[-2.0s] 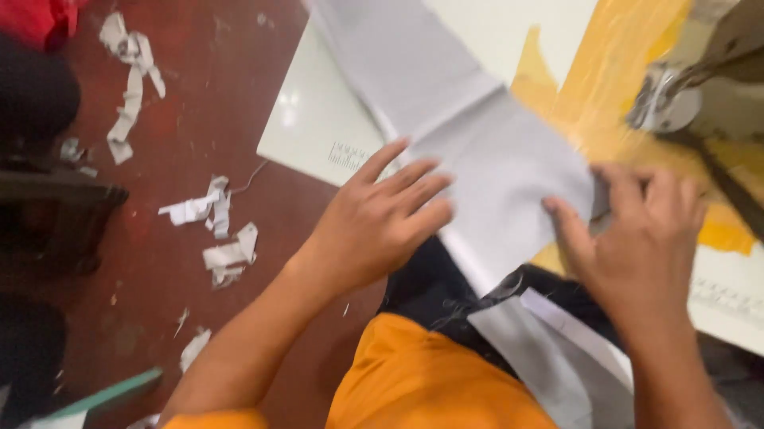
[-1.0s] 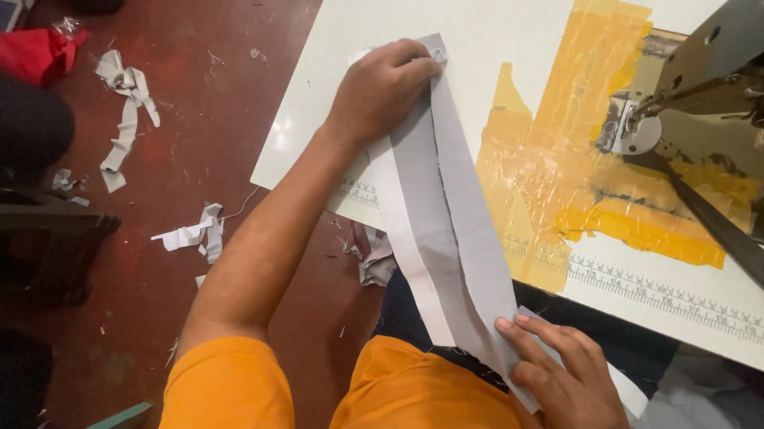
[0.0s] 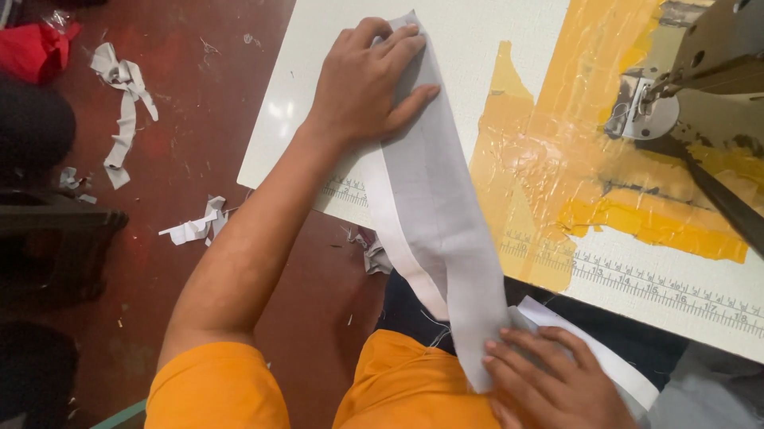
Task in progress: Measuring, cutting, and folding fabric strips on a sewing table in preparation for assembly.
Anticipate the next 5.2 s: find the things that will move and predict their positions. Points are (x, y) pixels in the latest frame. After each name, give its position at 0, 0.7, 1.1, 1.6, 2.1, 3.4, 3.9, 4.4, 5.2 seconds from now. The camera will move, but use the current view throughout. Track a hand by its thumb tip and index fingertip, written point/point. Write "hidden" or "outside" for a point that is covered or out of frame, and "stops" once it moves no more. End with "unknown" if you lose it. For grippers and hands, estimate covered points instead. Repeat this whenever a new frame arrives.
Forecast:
grey fabric strip with white band: (439, 209) (565, 239) (564, 235) (570, 227) (576, 221) (562, 227) (566, 225) (561, 226) (466, 279)
left hand: (433, 86)/(421, 44) (606, 221)/(619, 164) (602, 198)/(605, 164) (626, 190)/(637, 149) (634, 174)/(658, 124) (618, 164)/(647, 106) (617, 180)/(644, 135) (607, 170)/(631, 128) outside/(387, 392)
right hand: (499, 396)/(495, 355) (625, 210)/(640, 184) (596, 214)/(618, 181) (605, 211)/(633, 172) (604, 210)/(631, 176) (623, 192)/(639, 158) (741, 210)/(752, 189) outside (434, 331)/(424, 313)

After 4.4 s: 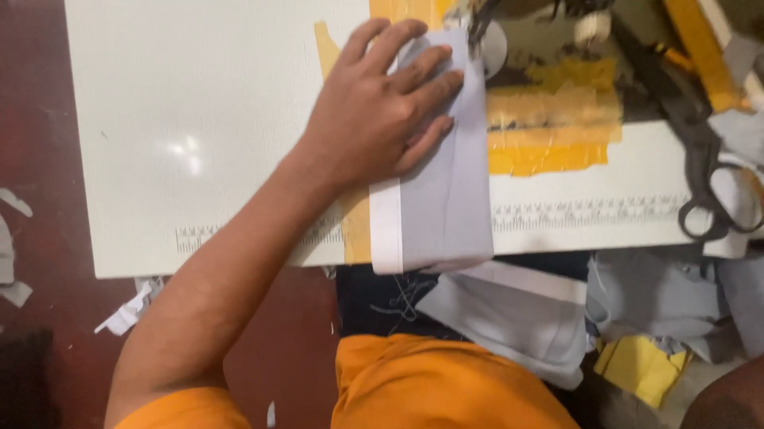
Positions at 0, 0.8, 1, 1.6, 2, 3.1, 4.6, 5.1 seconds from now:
grey fabric strip with white band: (436, 191) (342, 289) (288, 306) (232, 357) outside (435, 253) (425, 152) (423, 121)
left hand: (455, 120)/(459, 70) outside outside outside outside (470, 189)/(466, 107) unknown
right hand: (748, 243)/(698, 235) (349, 351)/(338, 333) (318, 334)/(314, 310) outside/(258, 427) outside outside (464, 314)/(455, 304) (476, 273)/(457, 268)

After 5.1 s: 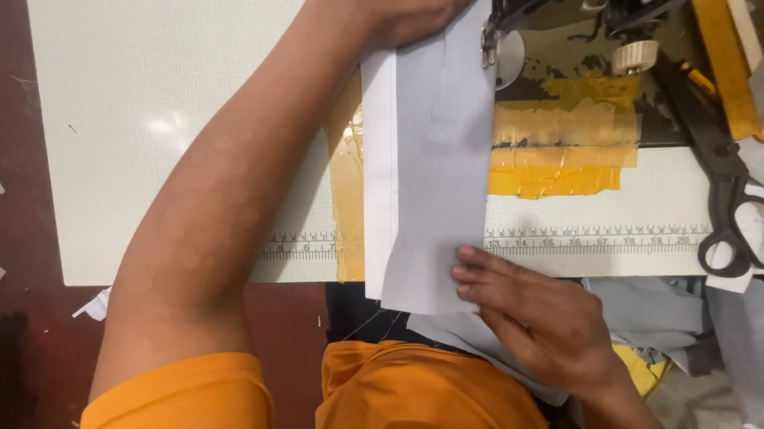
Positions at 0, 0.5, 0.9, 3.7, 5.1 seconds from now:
grey fabric strip with white band: (430, 137) (447, 197) (464, 213) outside hidden
right hand: (476, 303)/(457, 296) (463, 322)/(458, 301) (534, 295)/(500, 275) unknown

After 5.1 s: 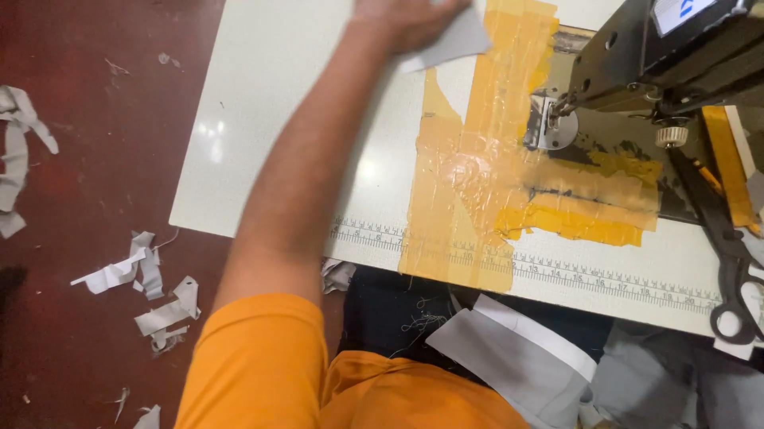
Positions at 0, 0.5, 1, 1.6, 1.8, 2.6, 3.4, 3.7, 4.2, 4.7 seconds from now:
grey fabric strip with white band: hidden (377, 53) (374, 114) (397, 171) (397, 174) (398, 176) (370, 138) (371, 141) (363, 134) (363, 137)
large black tailor's scissors: (723, 238) (723, 238) (596, 327) (539, 359) (522, 362) (478, 326) (455, 257) (451, 240) (428, 181) (407, 130)

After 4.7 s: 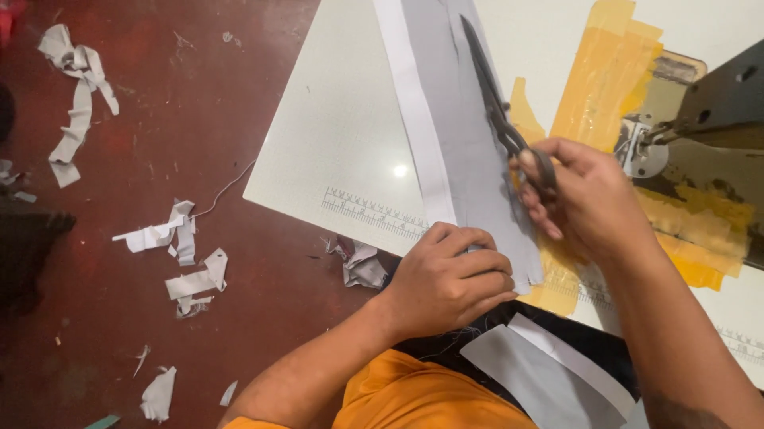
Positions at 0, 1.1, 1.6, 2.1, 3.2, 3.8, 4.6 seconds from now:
grey fabric strip with white band: (454, 131) (463, 153) (454, 167) (470, 206) (612, 328) (643, 327) (686, 335)
large black tailor's scissors: (504, 129) (512, 100) (699, 288) hidden outside stops
left hand: (521, 287)/(497, 287) outside (465, 291)/(462, 287) (557, 329)/(556, 305) (637, 402)/(634, 361) outside/(687, 368) outside/(655, 400)
right hand: (520, 158)/(514, 172) (534, 123)/(518, 145) (719, 359)/(728, 330) unknown

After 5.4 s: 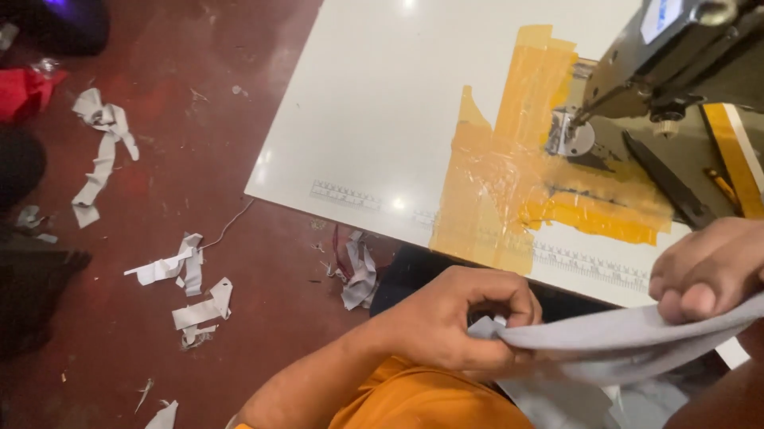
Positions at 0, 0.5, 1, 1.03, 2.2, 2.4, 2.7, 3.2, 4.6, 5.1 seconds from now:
grey fabric strip with white band: (621, 340) (592, 265) (579, 225) (575, 209) (498, 277) (491, 275) (491, 267) (478, 239) (600, 261) (569, 252)
left hand: (521, 357)/(512, 334) (520, 324)/(519, 295) (499, 276)/(480, 265) (493, 268)/(478, 257) (479, 293)/(444, 261) (452, 277)/(428, 265) (436, 264)/(398, 243) (405, 197)/(371, 183) (595, 271)/(583, 278) (563, 242)/(559, 241)

